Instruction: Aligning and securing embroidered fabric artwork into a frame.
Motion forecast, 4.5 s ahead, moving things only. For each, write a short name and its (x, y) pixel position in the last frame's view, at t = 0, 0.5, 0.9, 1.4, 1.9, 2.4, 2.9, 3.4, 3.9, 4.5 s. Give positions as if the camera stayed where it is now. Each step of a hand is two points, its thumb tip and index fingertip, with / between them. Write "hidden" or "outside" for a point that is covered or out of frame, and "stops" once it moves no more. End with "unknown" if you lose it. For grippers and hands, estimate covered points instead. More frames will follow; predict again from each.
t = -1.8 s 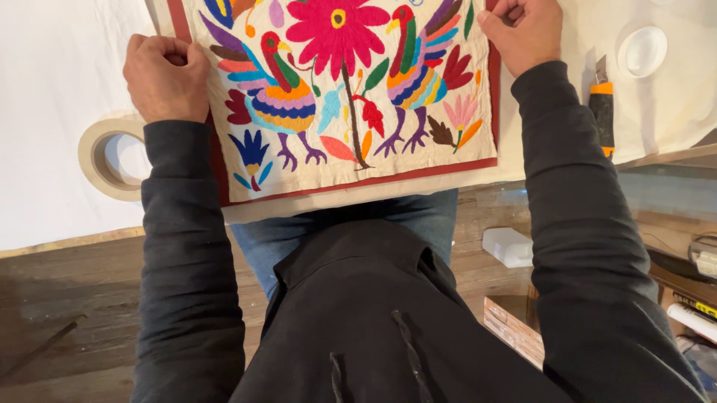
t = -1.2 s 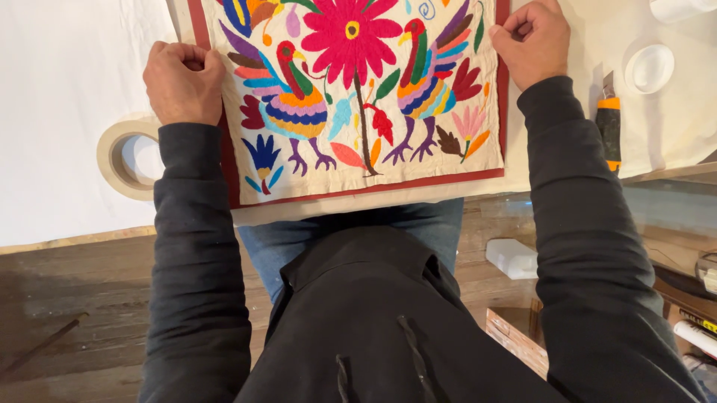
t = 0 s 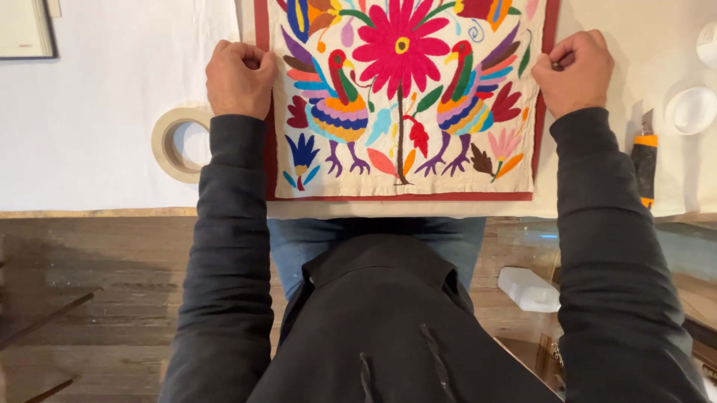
left hand: (270, 53)/(262, 63) (270, 52)/(258, 58) (272, 53)/(257, 55) (274, 53)/(259, 56) (274, 54)/(260, 58) (265, 54)/(249, 61) (253, 50)/(244, 57) (271, 62)/(250, 62) (254, 76)/(244, 80) (279, 208)/(261, 179)
right hand: (553, 66)/(561, 69) (554, 65)/(563, 67) (552, 67)/(562, 69) (549, 64)/(562, 70) (550, 64)/(564, 68) (551, 63)/(558, 65) (558, 65)/(565, 67) (539, 59)/(558, 68) (556, 72)/(564, 75) (540, 191)/(550, 183)

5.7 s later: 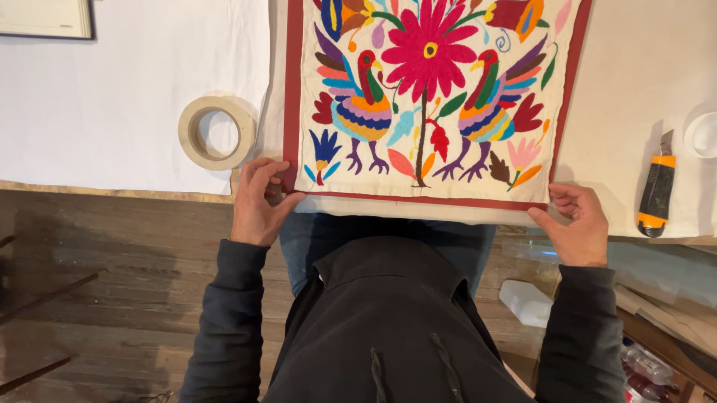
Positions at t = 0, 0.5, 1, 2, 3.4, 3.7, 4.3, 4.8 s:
left hand: (303, 200)/(287, 167) (303, 199)/(286, 165) (302, 198)/(286, 164) (303, 200)/(287, 165) (264, 166)/(265, 158) (265, 165)/(265, 159) (261, 150)/(262, 145) outside
right hand: (531, 212)/(553, 189) (531, 210)/(553, 189) (531, 209)/(552, 188) (531, 210)/(553, 189) (582, 192)/(583, 187) (583, 185)/(585, 181) (591, 182)/(591, 174) (583, 37)/(592, 12)

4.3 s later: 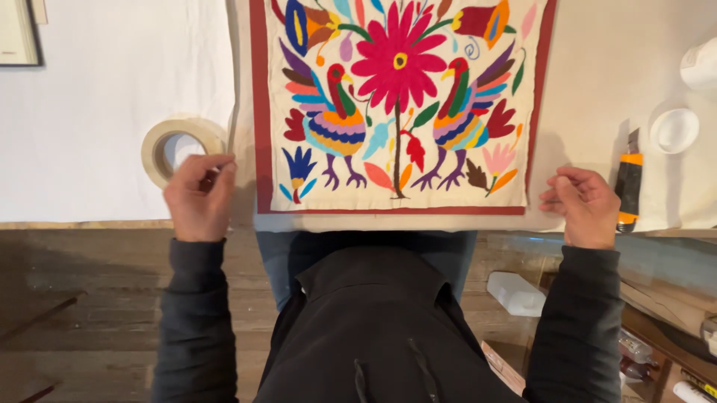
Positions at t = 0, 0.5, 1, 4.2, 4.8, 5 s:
embroidered fabric with birds and flower: (399, 94) (399, 94) (394, 101) (418, 32) (397, 78) (395, 85)
left hand: (229, 164)/(229, 160) outside outside (213, 112)/(217, 111) (260, 181)/(270, 173) (259, 188)/(270, 180)
right hand: (565, 178)/(564, 169) (546, 35)/(553, 10) (540, 21)/(546, 4) unknown

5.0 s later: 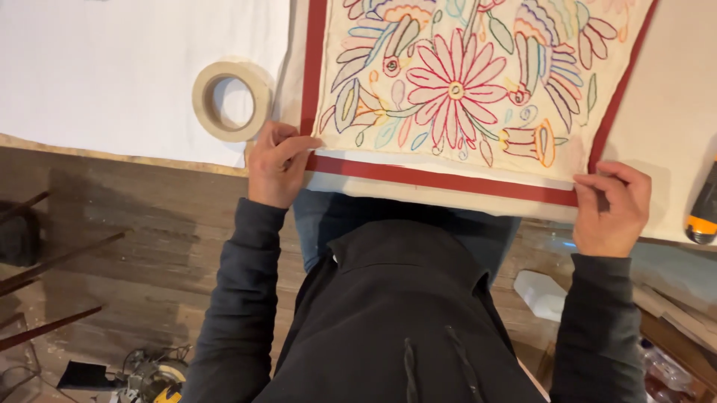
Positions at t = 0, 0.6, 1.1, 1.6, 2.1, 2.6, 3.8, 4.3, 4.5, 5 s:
roll of beige tape: (231, 101) (231, 101) (265, 98) (457, 177) (462, 181) (466, 222) (453, 222) (451, 220) (455, 215) (243, 99)
orange and black utility knife: (707, 199) (707, 199) (707, 199) (707, 199) (707, 199) (707, 199) (560, 240) (535, 228) (528, 223) (672, 200)
left hand: (303, 149)/(315, 141) (267, 145)/(261, 120) (273, 143)/(270, 122) (448, 221)/(445, 186) (458, 234)/(459, 195) (457, 248)/(483, 204) (455, 222)/(474, 170) (453, 220)/(472, 172) (452, 217)/(472, 174) (276, 111)/(277, 68)
right hand: (581, 186)/(580, 185) (592, 187)/(589, 182) (634, 167)/(630, 166) (493, 181)/(500, 152) (505, 195)/(509, 180) (487, 201)/(492, 191) (542, 243)/(533, 207) (514, 238)/(513, 197) (502, 231)/(501, 193) (644, 207)/(669, 182)

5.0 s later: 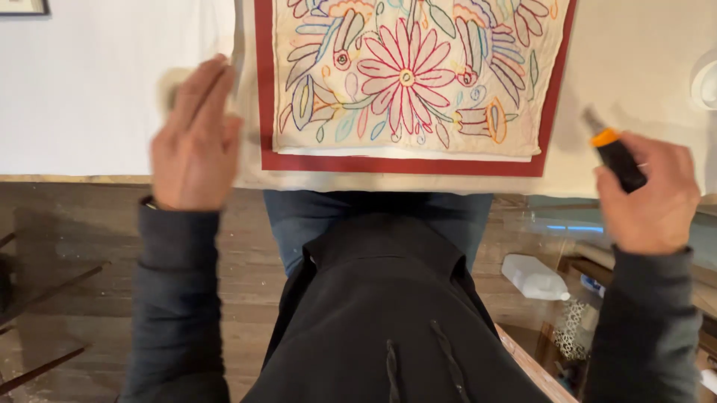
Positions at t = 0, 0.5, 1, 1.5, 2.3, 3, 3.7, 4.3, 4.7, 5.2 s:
roll of beige tape: (188, 98) (157, 102) (157, 102) (157, 102) (157, 102) (157, 102) (164, 102) (199, 144) (215, 153) (210, 170)
orange and black utility knife: (618, 160) (629, 149) (629, 149) (629, 149) (629, 149) (629, 149) (629, 149) (636, 142) (600, 124) (504, 131)
small piece of white tape: hidden (291, 169) (323, 171) (327, 133) (306, 127) (296, 125) (285, 123) stops
left hand: (230, 111)/(225, 67) (304, 181)/(278, 133) (338, 194)/(333, 123) (281, 155)/(267, 122) (296, 158)/(304, 133) (283, 140)/(286, 112) (179, 130)/(163, 91) (189, 147)/(185, 110) (212, 158)/(210, 119) (213, 166)/(212, 133)
right hand: (600, 172)/(619, 146) (550, 153)/(564, 137) (339, 172)/(348, 165) (340, 134)/(348, 133) (317, 119)/(328, 122) (371, 123)/(384, 121) (455, 127)/(461, 123) (625, 157)/(651, 141) (595, 135)/(610, 121) (504, 139)/(502, 125)

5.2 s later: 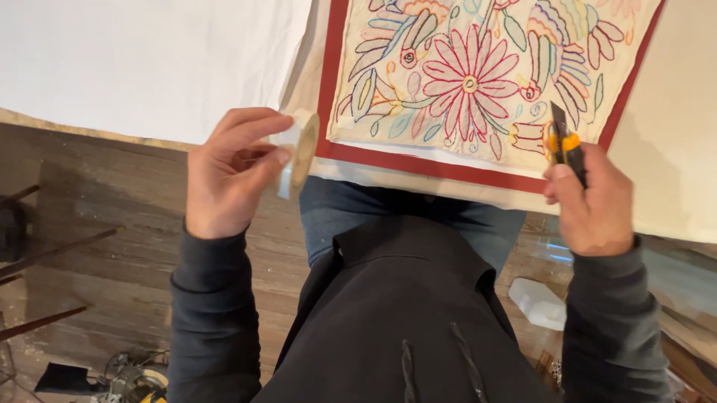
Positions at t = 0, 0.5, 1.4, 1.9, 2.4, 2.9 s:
roll of beige tape: (297, 153) (339, 178) (295, 120) (199, 82) (225, 78) (225, 78)
orange and black utility knife: (569, 159) (428, 177) (471, 139) outside outside outside
small piece of white tape: hidden hidden hidden hidden (473, 161) (499, 196)
left hand: (281, 151)/(288, 119) (350, 157)/(352, 119) (316, 122)/(311, 75) (241, 91)/(241, 51) (454, 188)/(491, 130) (467, 201)/(511, 167)
right hand: (557, 168)/(555, 154) (430, 191)/(420, 143) (472, 156)/(478, 116) (693, 176)/outside (548, 173)/(547, 163) (515, 199)/(516, 199)

